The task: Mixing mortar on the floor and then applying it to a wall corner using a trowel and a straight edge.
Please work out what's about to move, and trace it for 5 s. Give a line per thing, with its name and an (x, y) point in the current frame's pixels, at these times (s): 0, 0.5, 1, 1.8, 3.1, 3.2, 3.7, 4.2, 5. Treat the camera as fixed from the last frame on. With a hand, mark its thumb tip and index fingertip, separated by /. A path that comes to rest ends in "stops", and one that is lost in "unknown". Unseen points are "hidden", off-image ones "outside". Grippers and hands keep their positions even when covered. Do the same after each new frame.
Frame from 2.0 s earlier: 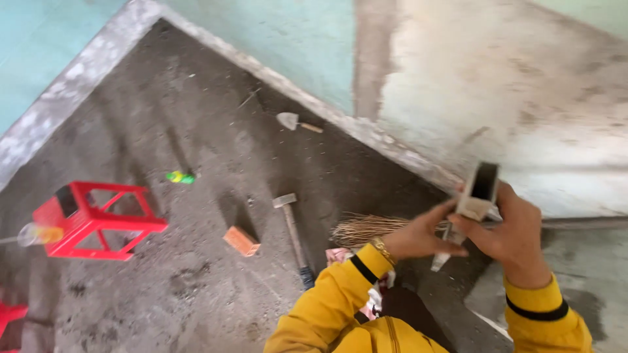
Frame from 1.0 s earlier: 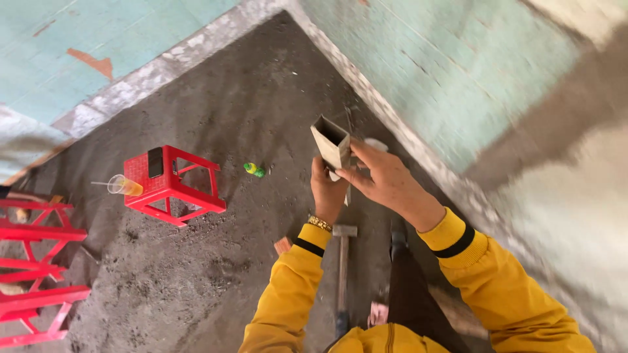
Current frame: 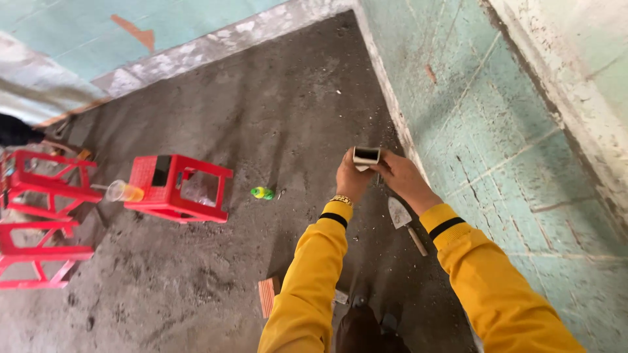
long rectangular aluminium straight edge: (365, 162) (358, 138) (342, 125) (314, 126) (312, 150) (313, 150) (296, 165) (280, 205) (260, 217)
pointed trowel with wooden handle: (405, 223) (405, 223) (405, 223) (396, 215) (376, 104) (375, 98) (317, 115) (252, 170) (247, 180)
left hand: (375, 167)/(355, 142) (367, 134)/(357, 125) (338, 105)/(329, 97) (310, 109)/(298, 102) (325, 147)/(317, 145) (326, 145)/(317, 144) (308, 157)/(293, 151) (291, 175)/(278, 170) (276, 172)/(262, 166)
right hand: (371, 164)/(369, 152) (406, 169)/(410, 158) (413, 219)/(417, 214) (400, 219)/(402, 223) (414, 99)/(404, 97) (410, 87)/(390, 86) (321, 74)/(320, 89) (233, 138)/(249, 146) (227, 170)/(234, 154)

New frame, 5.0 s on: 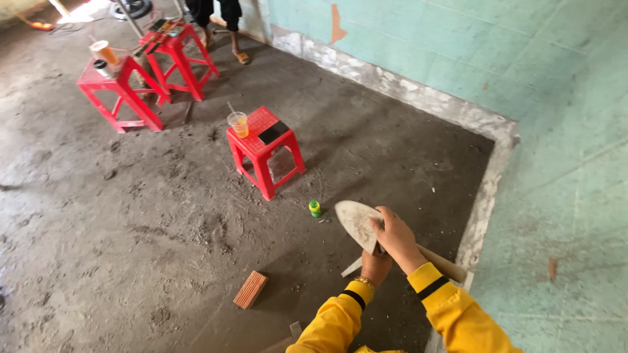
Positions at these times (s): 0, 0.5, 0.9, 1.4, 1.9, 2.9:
long rectangular aluminium straight edge: (359, 264) (381, 250) (351, 275) (299, 318) outside (516, 243)
pointed trowel with wooden handle: (378, 235) (380, 228) (340, 271) outside outside (549, 245)
left hand: (396, 245)/(389, 231) (383, 253)/(380, 243) (356, 270)/(347, 262) outside (226, 346)/(212, 338) (473, 241)/(481, 240)
right hand: (373, 218)/(382, 209) (377, 256)/(390, 232) (348, 284)/(347, 257) outside outside/(182, 341) (549, 256)/(563, 239)

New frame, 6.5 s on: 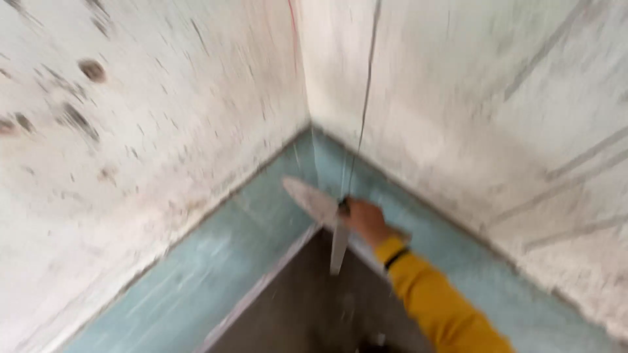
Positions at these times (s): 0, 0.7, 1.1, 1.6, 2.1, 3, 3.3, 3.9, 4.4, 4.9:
long rectangular aluminium straight edge: (341, 235) (352, 253) (334, 257) (323, 261) (322, 262) (320, 261) (313, 258) (309, 251) (321, 255) (315, 264)
pointed trowel with wooden handle: (329, 211) (331, 218) (356, 240) (328, 275) (327, 271) (337, 261) (337, 250) (326, 251) (307, 262) (331, 254)
right hand: (341, 213)/(347, 205) (344, 232)/(345, 225) (368, 258)/(367, 247) (337, 281)/(335, 276) (335, 283)/(336, 279) (344, 294)/(348, 297) (344, 285)/(348, 282) (340, 291)/(345, 282) (327, 305)/(333, 289) (353, 294)/(351, 281)

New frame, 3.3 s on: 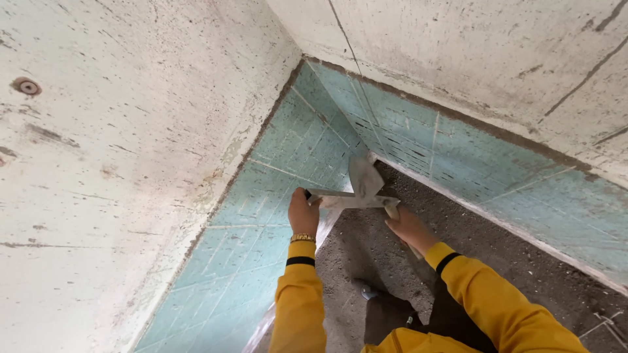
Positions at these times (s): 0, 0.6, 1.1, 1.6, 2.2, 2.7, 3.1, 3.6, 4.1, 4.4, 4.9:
long rectangular aluminium straight edge: (346, 201) (341, 195) (355, 197) (348, 207) (364, 211) (362, 209) (359, 210) (357, 214) (350, 221) (359, 220) (357, 220)
pointed trowel with wooden handle: (372, 188) (358, 192) (344, 205) (363, 195) (349, 206) (345, 208) (346, 203) (339, 212) (364, 199) (345, 210) (352, 219)
left hand: (322, 200)/(309, 195) (320, 187)/(303, 187) (311, 191)/(286, 184) (331, 216)/(330, 199) (332, 229)/(314, 191) (326, 220)/(307, 202) (329, 224)/(312, 204) (328, 226)/(310, 204) (318, 228)/(311, 214) (325, 228)/(320, 216) (319, 229)/(312, 221)
right hand: (385, 221)/(391, 217) (379, 229)/(384, 218) (371, 242)/(376, 227) (391, 229)/(389, 216) (384, 239)/(381, 225) (378, 241)/(379, 230) (382, 233)/(384, 213) (376, 241)/(370, 216) (388, 229)/(394, 223) (382, 236)/(383, 222) (382, 238)/(386, 223)

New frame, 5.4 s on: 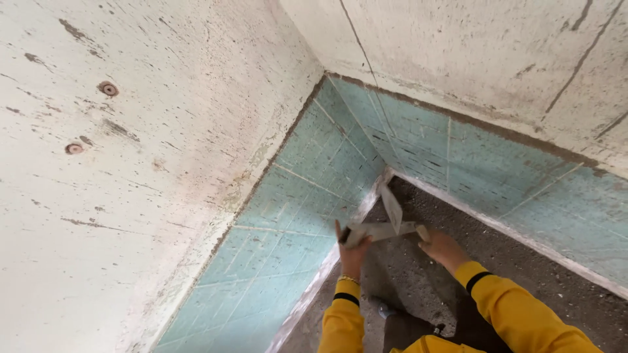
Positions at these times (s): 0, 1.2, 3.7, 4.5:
long rectangular aluminium straight edge: (378, 231) (208, 305) hidden (282, 331)
pointed trowel with wooden handle: (396, 216) (377, 189) (309, 242) (360, 266)
left hand: (369, 237)/(333, 219) outside unknown
right hand: (417, 244)/(425, 235) (392, 232)/(395, 219) (351, 274)/(353, 239) (400, 286)/(396, 264)

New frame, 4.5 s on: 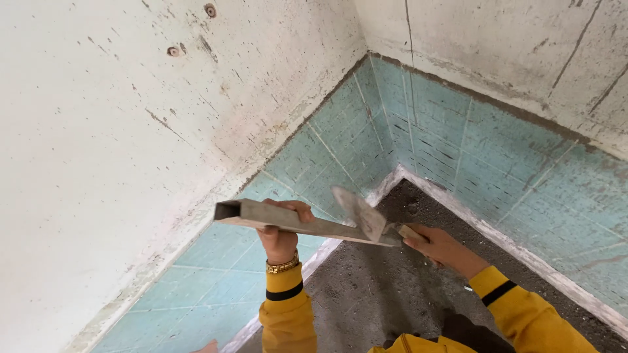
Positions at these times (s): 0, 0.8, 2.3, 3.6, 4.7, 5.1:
long rectangular aluminium straight edge: (312, 227) (332, 185) (262, 174) (388, 215) (378, 213) (379, 211)
pointed trowel with wooden handle: (371, 221) (356, 216) (403, 211) (525, 137) (415, 105) (398, 88)
left hand: (273, 232)/(290, 208) (280, 173)/(285, 169) (179, 179)/(210, 158) (374, 191)/(356, 182) (385, 211)/(383, 198) (387, 214)/(386, 198)
right hand: (405, 239)/(403, 226) (392, 240)/(395, 217) (404, 247)/(420, 241) (566, 171)/(578, 141) (443, 122)/(449, 99) (414, 109)/(421, 88)

